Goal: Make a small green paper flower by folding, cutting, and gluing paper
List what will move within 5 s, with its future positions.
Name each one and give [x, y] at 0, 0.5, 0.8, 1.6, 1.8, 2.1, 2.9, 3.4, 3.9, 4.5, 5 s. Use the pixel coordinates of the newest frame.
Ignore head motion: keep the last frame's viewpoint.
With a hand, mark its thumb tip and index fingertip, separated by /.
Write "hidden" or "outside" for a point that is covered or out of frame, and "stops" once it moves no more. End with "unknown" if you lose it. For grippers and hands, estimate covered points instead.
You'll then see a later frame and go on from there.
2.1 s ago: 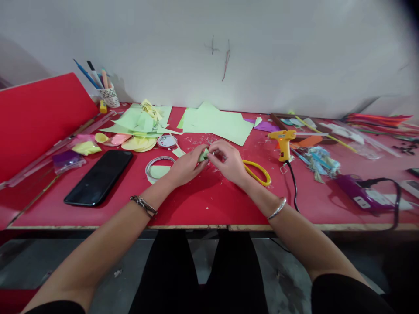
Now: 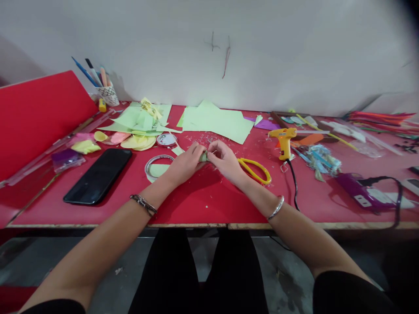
rolled green paper flower: [203, 157] [201, 155] [205, 156] [203, 160] [202, 160] [201, 161] [199, 165] [198, 159] [200, 155] [201, 151] [210, 149]
left hand: [207, 160]/[204, 155] [204, 159]/[204, 152] [204, 161]/[204, 153] [204, 164]/[204, 158] [207, 164]/[207, 156] [210, 166]/[206, 165] [206, 167]/[210, 164] [208, 163]/[206, 160] [204, 158]/[202, 156] [204, 161]/[204, 150] [204, 160]/[206, 144]
right hand: [207, 154]/[210, 153] [206, 156]/[205, 153] [206, 159]/[202, 155] [205, 158]/[206, 157] [205, 157]/[205, 153] [205, 156]/[207, 157] [202, 164]/[203, 166] [202, 165]/[202, 153] [199, 164]/[198, 150] [201, 159]/[200, 149] [206, 155]/[205, 152]

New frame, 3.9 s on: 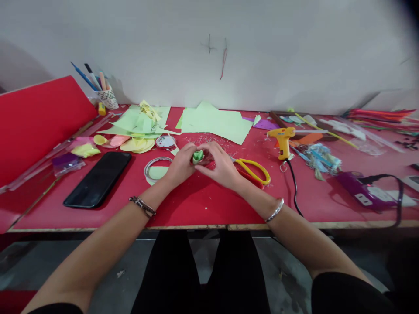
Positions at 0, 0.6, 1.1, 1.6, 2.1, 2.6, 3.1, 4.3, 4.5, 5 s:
rolled green paper flower: [198, 157] [199, 153] [208, 150] [208, 154] [207, 159] [208, 160] [209, 162] [203, 154] stops
left hand: [202, 159]/[201, 158] [202, 163]/[202, 152] [202, 162]/[204, 145] [205, 156]/[204, 155] [206, 158]/[209, 154] [203, 159]/[205, 156] [205, 162]/[206, 159] [203, 154]/[201, 151] stops
right hand: [197, 166]/[196, 151] [200, 161]/[198, 150] [204, 157]/[203, 154] [205, 160]/[200, 145] [201, 165]/[198, 156] [203, 166]/[200, 156] [203, 167]/[199, 158] [202, 158]/[202, 156] [202, 157]/[202, 156] [204, 152]/[201, 156]

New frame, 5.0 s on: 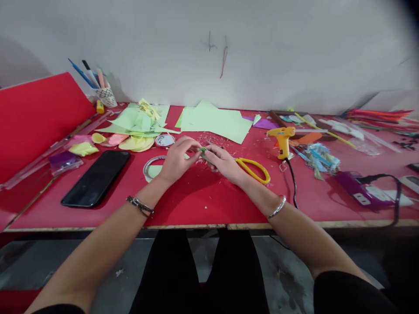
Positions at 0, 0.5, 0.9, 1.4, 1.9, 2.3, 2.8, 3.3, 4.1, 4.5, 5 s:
rolled green paper flower: [204, 153] [205, 157] [206, 159] [208, 161] [210, 163] [210, 162] [209, 163] [210, 165] [209, 159] [210, 161] [211, 162]
left hand: [202, 151]/[200, 150] [202, 154]/[202, 153] [199, 157]/[202, 156] [201, 155]/[203, 157] [204, 158]/[205, 159] [202, 157]/[204, 158] [199, 159]/[203, 160] [206, 161]/[201, 162] [204, 160]/[209, 149] [205, 163]/[208, 152] [209, 166]/[205, 158]
right hand: [204, 151]/[201, 155] [204, 152]/[202, 157] [202, 156]/[203, 161] [204, 153]/[203, 160] [205, 153]/[204, 161] [206, 153]/[204, 161] [204, 156]/[204, 164] [203, 156]/[205, 164] [208, 152]/[203, 162] [207, 155]/[204, 166] [205, 172]/[200, 162]

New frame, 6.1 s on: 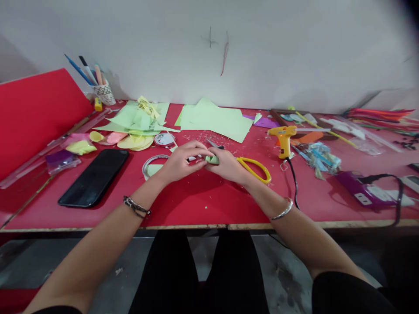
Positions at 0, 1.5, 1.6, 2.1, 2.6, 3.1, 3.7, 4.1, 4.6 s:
left hand: [208, 162]/[213, 158] [206, 160]/[210, 157] [208, 160]/[211, 159] [208, 160]/[209, 161] [207, 158]/[212, 156] [206, 153]/[208, 149] [207, 157]/[209, 155] stops

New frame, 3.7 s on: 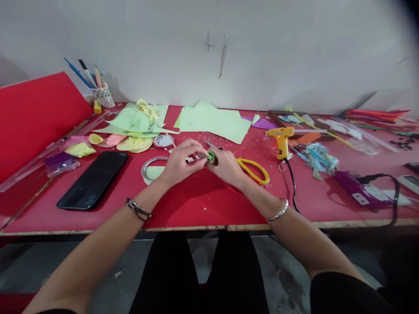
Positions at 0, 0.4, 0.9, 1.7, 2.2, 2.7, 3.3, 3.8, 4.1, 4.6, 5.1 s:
rolled green paper flower: [211, 157] [208, 158] [208, 159] [207, 161] [203, 159] [203, 159] [204, 157] [205, 156] [203, 151] [201, 154] [195, 159]
left hand: [206, 158]/[208, 157] [208, 158]/[209, 152] [207, 158]/[209, 155] [205, 159]/[209, 156] [203, 156]/[205, 153] [200, 153]/[202, 151] [202, 155]/[205, 151] [206, 162]/[209, 149] [203, 157]/[204, 148] [198, 161]/[203, 153] [196, 163]/[199, 157]
right hand: [203, 161]/[205, 161] [201, 164]/[202, 157] [202, 162]/[205, 162] [200, 164]/[203, 164] [201, 166]/[205, 167] [200, 165]/[207, 167] [200, 163]/[205, 165] [204, 163]/[205, 163] [208, 159]/[202, 150] [204, 158]/[201, 153] [202, 160]/[199, 162]

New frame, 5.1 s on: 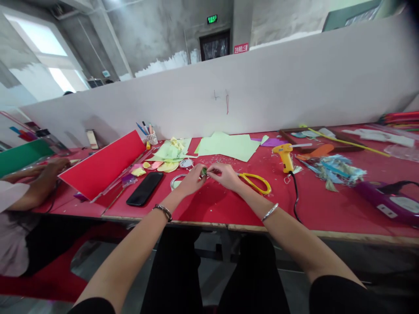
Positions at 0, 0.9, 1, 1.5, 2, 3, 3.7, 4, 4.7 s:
rolled green paper flower: [204, 173] [203, 173] [203, 173] [200, 180] [199, 178] [196, 181] [197, 178] [196, 178] [199, 175]
left hand: [205, 176]/[208, 172] [205, 174]/[208, 175] [205, 175]/[208, 174] [203, 185]/[204, 179] [203, 183]/[203, 178] [203, 185]/[203, 182] [201, 179]/[202, 179] [198, 180]/[200, 179] [201, 179]/[199, 183]
right hand: [208, 173]/[207, 175] [208, 174]/[206, 176] [208, 175]/[206, 177] [204, 178]/[203, 180] [202, 178]/[199, 179] [201, 184]/[198, 185] [203, 176]/[201, 178] [202, 176]/[201, 178] [203, 174]/[200, 167]

